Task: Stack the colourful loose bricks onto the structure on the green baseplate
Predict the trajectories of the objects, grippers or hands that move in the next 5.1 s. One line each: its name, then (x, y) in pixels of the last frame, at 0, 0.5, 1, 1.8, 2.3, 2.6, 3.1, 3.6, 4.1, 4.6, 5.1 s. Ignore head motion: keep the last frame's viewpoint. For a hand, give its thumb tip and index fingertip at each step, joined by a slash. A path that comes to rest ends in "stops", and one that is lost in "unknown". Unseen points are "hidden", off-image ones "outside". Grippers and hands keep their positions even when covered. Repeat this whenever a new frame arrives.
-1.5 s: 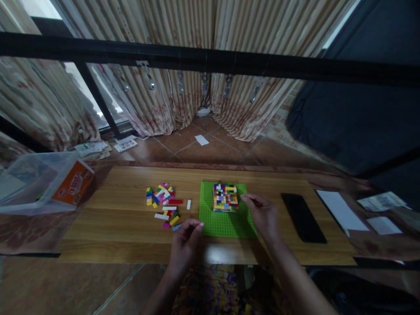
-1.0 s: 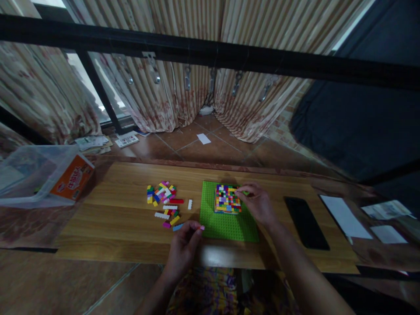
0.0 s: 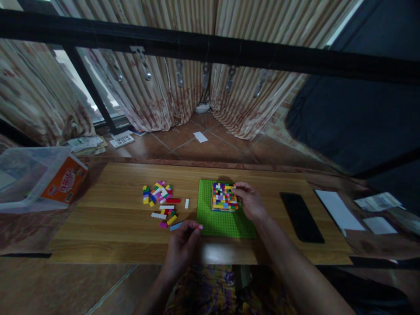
small pink brick: (200, 227) (203, 225) (206, 239) (231, 191) (230, 189) (231, 190) hidden hidden hidden hidden hidden
left hand: (202, 229)/(199, 231) (205, 228)/(204, 228) (211, 242)/(209, 243) (180, 218)/(182, 218) (180, 220)/(180, 215) (178, 220)/(177, 214) (158, 213)/(159, 209) (161, 204)/(163, 197) (165, 208)/(164, 203) (160, 206)/(162, 206) (200, 239)/(200, 230)
right hand: (232, 190)/(236, 187) (226, 212)/(224, 211) (209, 237)/(208, 240) (232, 190)/(232, 191) (229, 189)/(231, 186) (228, 191)/(231, 185) (228, 192)/(231, 186) (238, 197)/(239, 194) (245, 205)/(245, 203) (246, 210)/(245, 207) (204, 239)/(203, 234)

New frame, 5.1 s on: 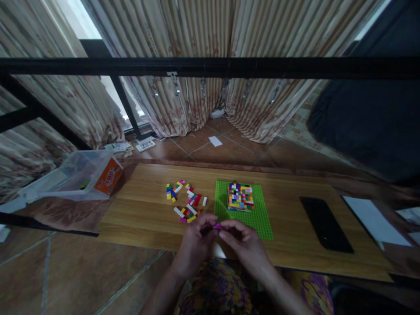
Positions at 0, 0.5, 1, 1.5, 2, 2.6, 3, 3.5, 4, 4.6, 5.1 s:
small magenta brick: (219, 227) (228, 230) (237, 227) (247, 189) (244, 189) (247, 191) hidden hidden hidden hidden hidden
small magenta brick: (215, 227) (225, 230) (227, 226) (217, 228) (217, 230) (214, 224) (220, 221) (222, 230) (240, 207) (241, 191) (241, 190)
left hand: (219, 230)/(218, 223) (231, 235)/(229, 232) (229, 229)/(228, 230) (217, 231)/(218, 231) (217, 231)/(218, 233) (217, 226)/(216, 225) (223, 226)/(217, 215) (225, 232)/(219, 221) (210, 228)/(210, 223) (172, 215)/(171, 212) (173, 216)/(172, 212)
right hand: (222, 231)/(221, 227) (230, 231)/(228, 233) (238, 223)/(236, 224) (247, 188)/(247, 188) (244, 188)/(245, 187) (246, 189)/(250, 185) (224, 219)/(221, 222) (224, 227)/(224, 234) (240, 207)/(239, 208) (242, 189)/(242, 191) (240, 189)/(243, 188)

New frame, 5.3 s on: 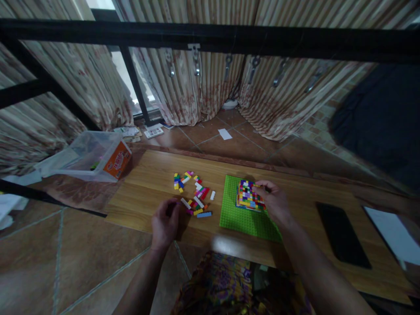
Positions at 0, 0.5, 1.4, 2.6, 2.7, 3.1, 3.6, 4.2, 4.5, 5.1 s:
small yellow brick: hidden hidden hidden (226, 223) (227, 224) (232, 232) (266, 194) (250, 187) (250, 187) hidden
small yellow brick: hidden hidden hidden (224, 223) (225, 224) (230, 232) (221, 226) (221, 226) (221, 226) (217, 218)
left hand: (179, 205)/(177, 201) (183, 196)/(187, 194) (190, 203)/(192, 200) (225, 227)/(224, 221) (229, 229)/(227, 227) (234, 234)/(231, 234) (221, 229)/(220, 231) (221, 229)/(221, 232) (220, 229)/(221, 231) (221, 222)/(217, 218)
right hand: (252, 186)/(254, 186) (257, 187)/(257, 187) (235, 221)/(230, 219) (226, 227)/(224, 230) (228, 227)/(226, 232) (234, 232)/(231, 239) (266, 193)/(264, 193) (251, 186)/(252, 186) (250, 186)/(253, 185) (250, 199)/(247, 198)

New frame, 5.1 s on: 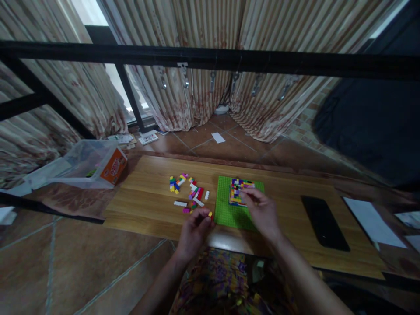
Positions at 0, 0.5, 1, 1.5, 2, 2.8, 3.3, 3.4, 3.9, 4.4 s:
small yellow brick: (210, 214) (217, 223) (231, 207) (239, 184) (238, 184) hidden hidden hidden hidden hidden
small red brick: hidden hidden hidden hidden hidden (217, 198) (235, 183) stops
left hand: (214, 217)/(211, 215) (221, 227)/(216, 216) (206, 226)/(206, 223) (190, 215)/(191, 212) (191, 216)/(192, 212) (215, 201)/(218, 198) (235, 183)/(239, 183) (235, 183)/(239, 184) (236, 183)/(238, 186) (233, 182)/(233, 174)
right hand: (239, 195)/(237, 194) (219, 221)/(218, 228) (231, 209)/(230, 210) (239, 184)/(240, 185) (236, 182)/(242, 182) (270, 201)/(269, 200) (277, 210)/(274, 209) stops

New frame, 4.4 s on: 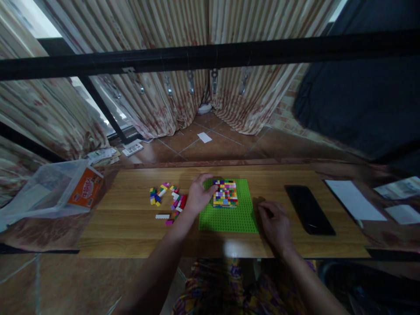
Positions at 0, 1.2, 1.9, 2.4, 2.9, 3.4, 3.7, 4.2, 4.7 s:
left hand: (215, 185)/(214, 177) (217, 181)/(220, 177) (172, 210)/(174, 207) (176, 206)/(177, 205) (209, 190)/(214, 188) (212, 189)/(216, 185) (209, 185)/(213, 184) (215, 183)/(216, 183) (220, 184)/(219, 178)

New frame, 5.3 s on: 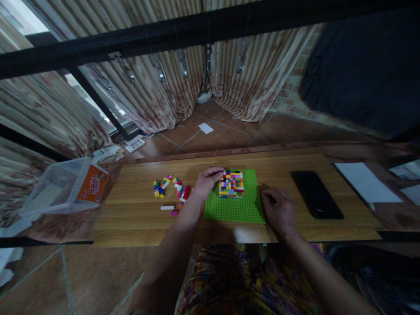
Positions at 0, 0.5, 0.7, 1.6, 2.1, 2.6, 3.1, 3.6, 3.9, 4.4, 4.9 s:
long red brick: (187, 192) (187, 192) (187, 192) (187, 192) (188, 191) (203, 185) (232, 178) stops
left hand: (226, 175)/(225, 171) (226, 174)/(225, 171) (210, 169)/(212, 168) (179, 215)/(181, 208) (189, 192)/(189, 192) (201, 190)/(202, 187) (229, 180)/(233, 180) (225, 179)/(228, 177) (224, 180)/(227, 177) (228, 176)/(227, 170) (228, 174)/(229, 170)

